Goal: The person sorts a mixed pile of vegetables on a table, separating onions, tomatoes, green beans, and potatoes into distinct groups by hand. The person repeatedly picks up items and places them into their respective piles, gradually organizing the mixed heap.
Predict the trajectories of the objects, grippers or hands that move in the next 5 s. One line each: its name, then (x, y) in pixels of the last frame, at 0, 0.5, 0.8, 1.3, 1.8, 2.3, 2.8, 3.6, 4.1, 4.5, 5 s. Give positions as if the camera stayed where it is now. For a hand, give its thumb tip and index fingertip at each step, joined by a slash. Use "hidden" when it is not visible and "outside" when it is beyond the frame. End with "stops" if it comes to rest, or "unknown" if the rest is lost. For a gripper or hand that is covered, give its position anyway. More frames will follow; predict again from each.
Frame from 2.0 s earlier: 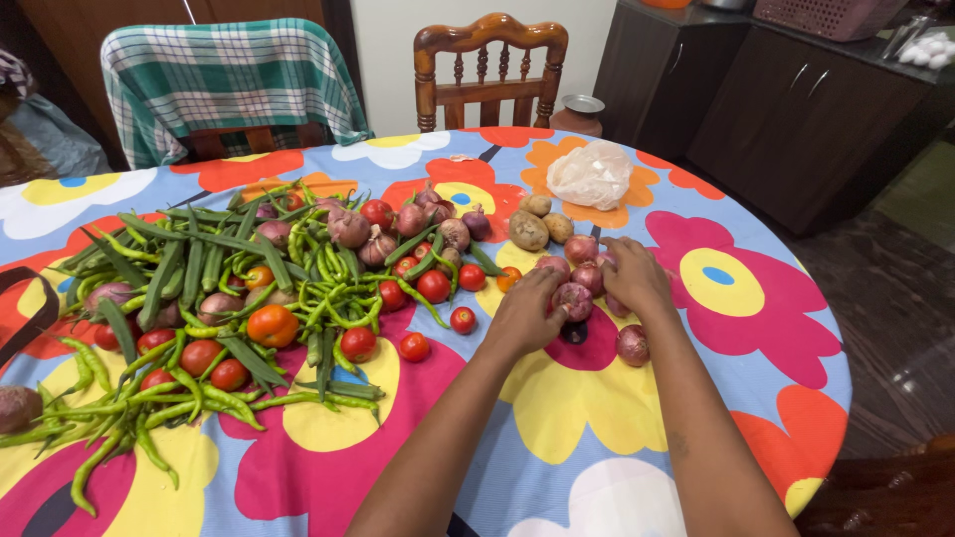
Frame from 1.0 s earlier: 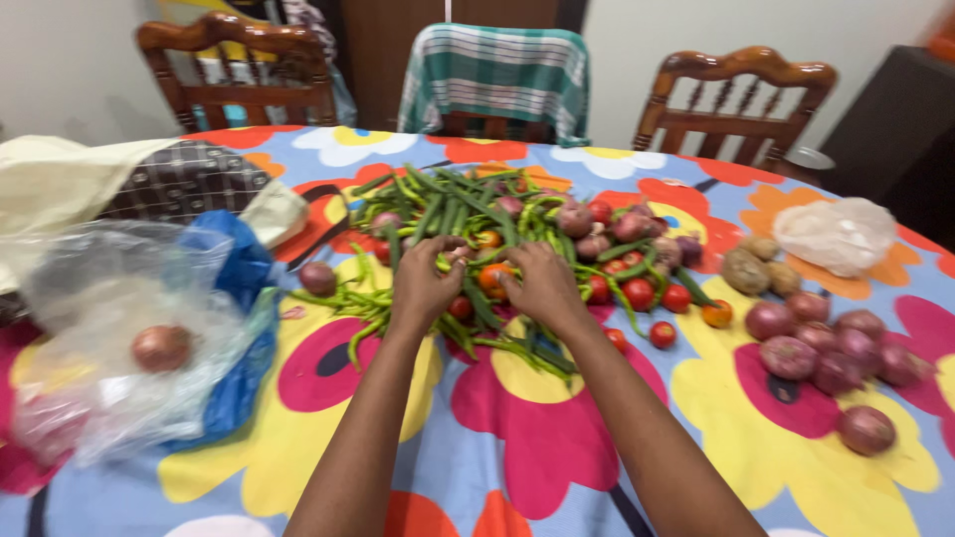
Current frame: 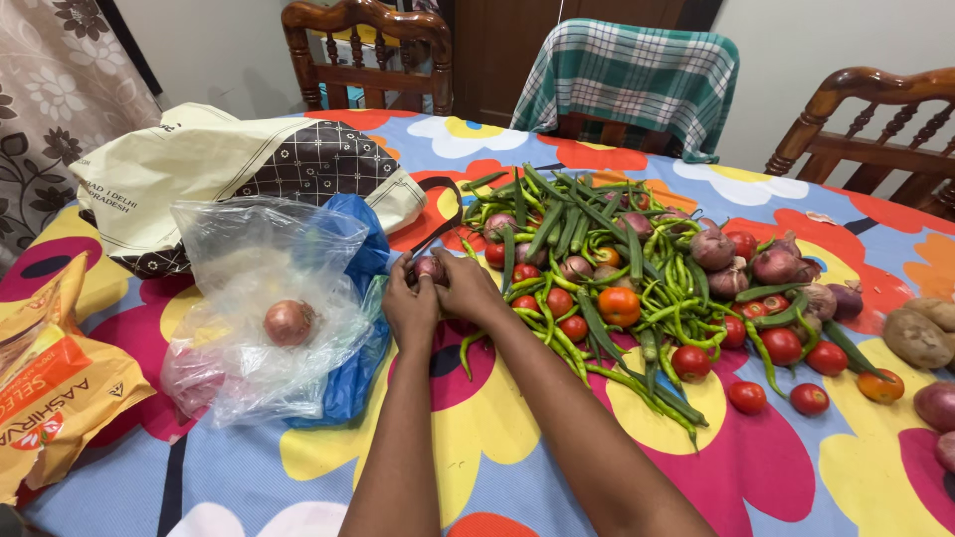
round red onion: (427, 270) (484, 241) (619, 263) (926, 356) outside outside outside stops
pinkish red onion: (712, 249) (712, 249) (712, 249) (712, 249) (712, 249) (712, 249) (712, 249) (707, 248) (708, 252) (779, 267) outside
red tomato: (740, 246) (740, 246) (740, 246) (740, 246) (740, 246) (740, 246) (740, 246) hidden hidden (844, 231) outside
left hand: (424, 273)/(409, 253) (472, 251)/(464, 228) (628, 285)/(623, 247) (951, 394)/(949, 346) outside outside (850, 358)/(857, 309) (622, 258)/(622, 231) (703, 273)/(702, 240) (786, 291)/(779, 257) outside
right hand: (432, 284)/(433, 248) (474, 262)/(486, 220) (624, 283)/(632, 239) (937, 381)/outside outside outside (881, 360)/(898, 334) (705, 263)/(733, 232) (704, 268)/(734, 232) (797, 289)/(828, 243) outside

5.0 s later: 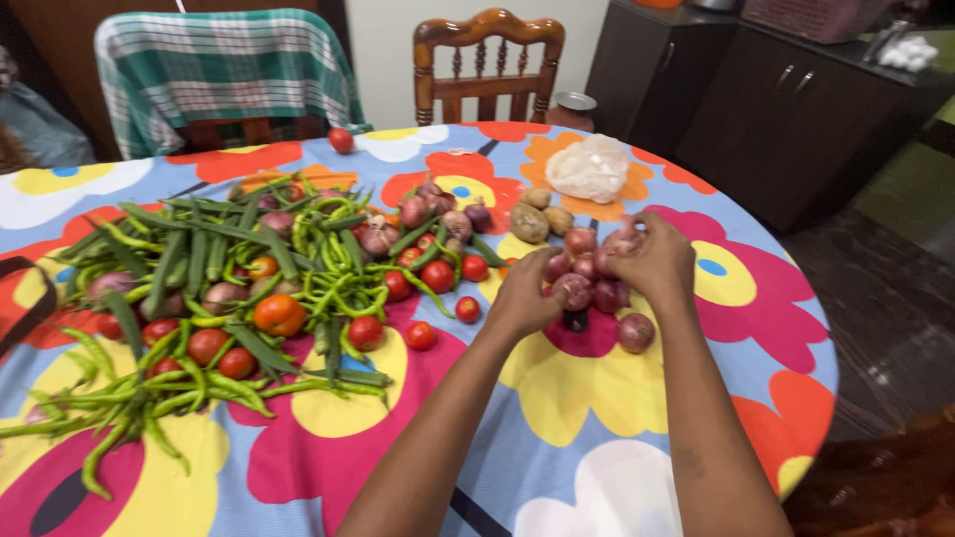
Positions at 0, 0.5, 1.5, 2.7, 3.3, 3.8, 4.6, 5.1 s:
pinkish red onion: (624, 243) (644, 292) stops
onion with peeling skin: (378, 239) (378, 239) (378, 239) (368, 232) (492, 238) (674, 263) (672, 285) (671, 292)
left hand: (567, 287)/(557, 247) (596, 316)/(589, 271) (303, 254)/(288, 226) (310, 276)/(295, 251) (476, 244)/(474, 226) (608, 293)/(610, 249) (614, 311)/(611, 264) (477, 262)/(472, 223)
right hand: (604, 262)/(633, 227) (631, 304)/(640, 276) (401, 253)/(398, 237) (361, 253)/(372, 211) (483, 266)/(487, 223) (654, 270)/(680, 250) (660, 283)/(680, 259) (523, 257)/(529, 234)

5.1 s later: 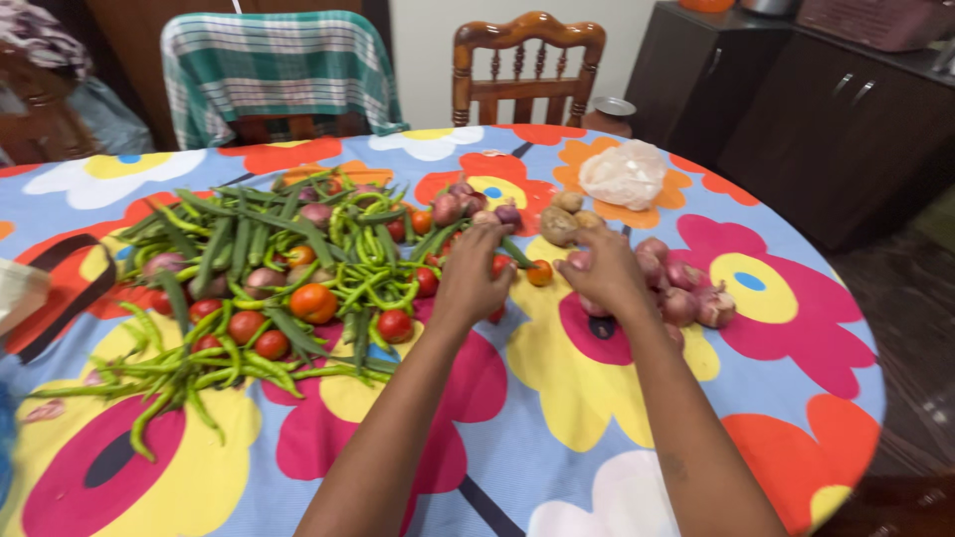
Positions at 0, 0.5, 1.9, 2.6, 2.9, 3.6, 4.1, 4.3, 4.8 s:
reddish onion: (446, 210) (446, 210) (670, 246) (682, 277) (681, 269) (672, 276) stops
left hand: (512, 267)/(509, 229) (435, 253)/(422, 222) (598, 287)/(603, 244) (642, 315)/(649, 263) (630, 307)/(633, 259) (448, 268)/(444, 238) stops
right hand: (558, 265)/(565, 243) (463, 249)/(467, 227) (654, 252)/(678, 225) (672, 290)/(684, 258) (663, 276)/(673, 243) (487, 249)/(487, 234) (478, 234)/(486, 218) (477, 237)/(489, 223) (472, 232)/(491, 215)

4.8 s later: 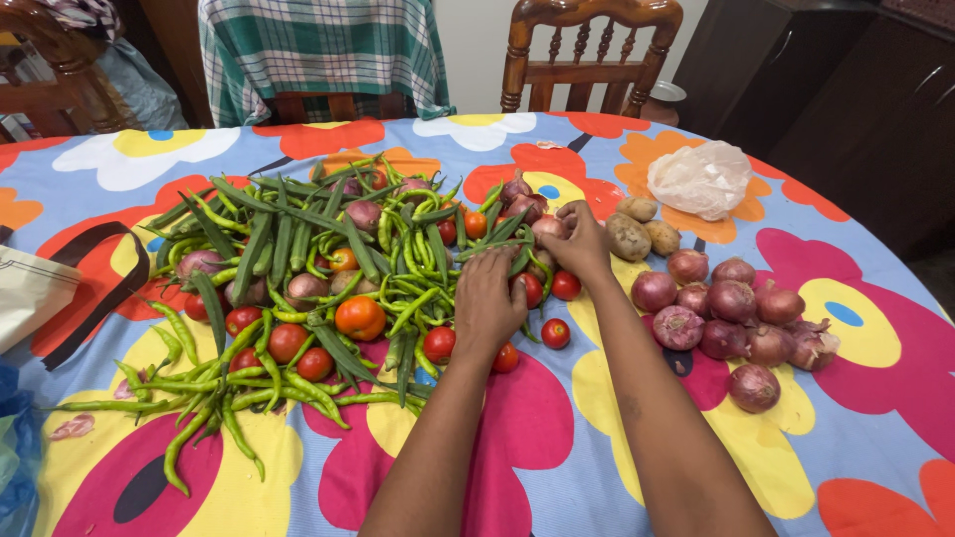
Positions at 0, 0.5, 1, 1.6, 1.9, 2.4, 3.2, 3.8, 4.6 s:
pale pink onion: (551, 230) (633, 250) (773, 253) (734, 271) stops
small dark purple onion: (571, 223) (571, 223) (571, 223) (571, 223) (571, 223) (571, 223) (571, 223) (565, 222) (720, 279)
left hand: (519, 283)/(513, 246) (544, 291)/(539, 251) (733, 321)/(737, 268) (752, 302)/(735, 277) (740, 321)/(735, 282) (739, 328)/(735, 281) (559, 255)/(558, 223) (556, 256)/(550, 228) (612, 274)/(607, 239)
right hand: (539, 236)/(561, 217) (639, 260)/(641, 217) (761, 265)/(777, 233) (762, 271)/(756, 253) (759, 281)/(756, 253) (755, 285)/(757, 254) (593, 252)/(593, 232) (561, 240)/(569, 203) (715, 305)/(719, 262)

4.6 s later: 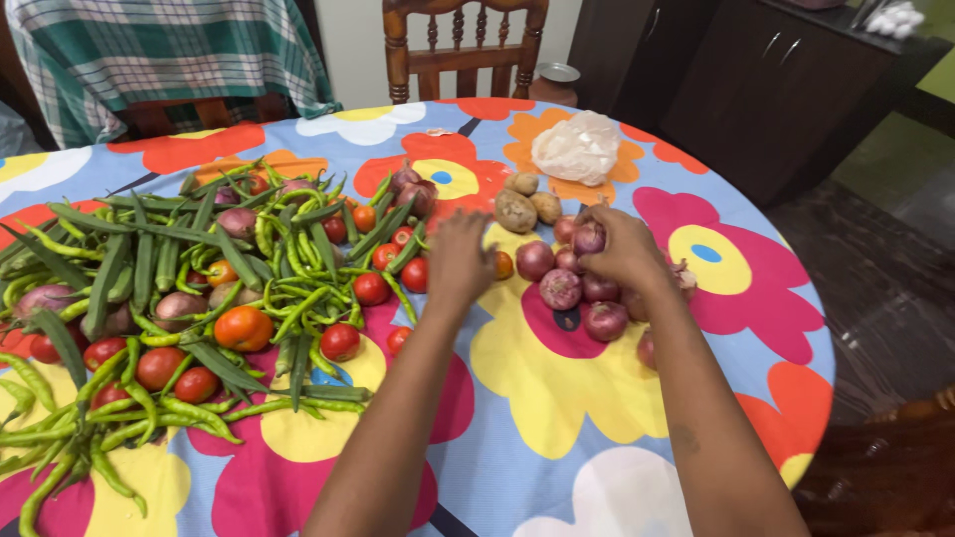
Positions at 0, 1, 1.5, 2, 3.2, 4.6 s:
small dark purple onion: (588, 239) (594, 251) stops
red onion with dry tip: (416, 200) (416, 200) (416, 200) (416, 202) (601, 213) (689, 292)
left hand: (493, 248)/(484, 216) (515, 253)/(514, 221) (396, 235)/(382, 213) (399, 236)/(383, 212) (419, 239)/(414, 210) (628, 302)/(636, 261)
right hand: (582, 262)/(581, 223) (539, 253)/(532, 232) (431, 222)/(429, 204) (424, 223)/(408, 175) (588, 238)/(607, 199) (676, 299)/(687, 271)

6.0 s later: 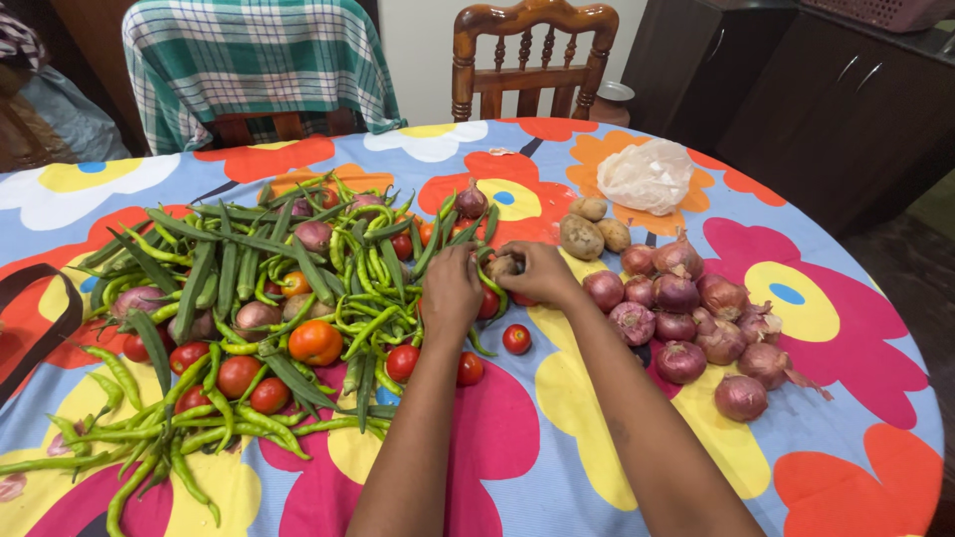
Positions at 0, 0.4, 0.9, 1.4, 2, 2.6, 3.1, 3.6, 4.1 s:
small brown potato: (503, 265) (541, 215) (541, 217) (526, 209) stops
small purple onion: (470, 201) (470, 201) (470, 201) (466, 202) (501, 199) (616, 254) (608, 260) (600, 268) (600, 268)
left hand: (471, 258)/(472, 248) (471, 257)/(472, 246) (471, 258)/(471, 245) (450, 241)/(434, 218) (458, 245)/(441, 221) (578, 288)/(578, 252) (534, 294)/(533, 260) (391, 291)/(383, 256) (427, 286)/(426, 263)
right hand: (500, 280)/(501, 256) (537, 225)/(538, 197) (545, 232)/(532, 208) (468, 215)/(464, 177) (496, 217)/(503, 184) (616, 263)/(610, 241) (573, 280)/(566, 257) (509, 287)/(513, 256) (481, 269)/(482, 250)

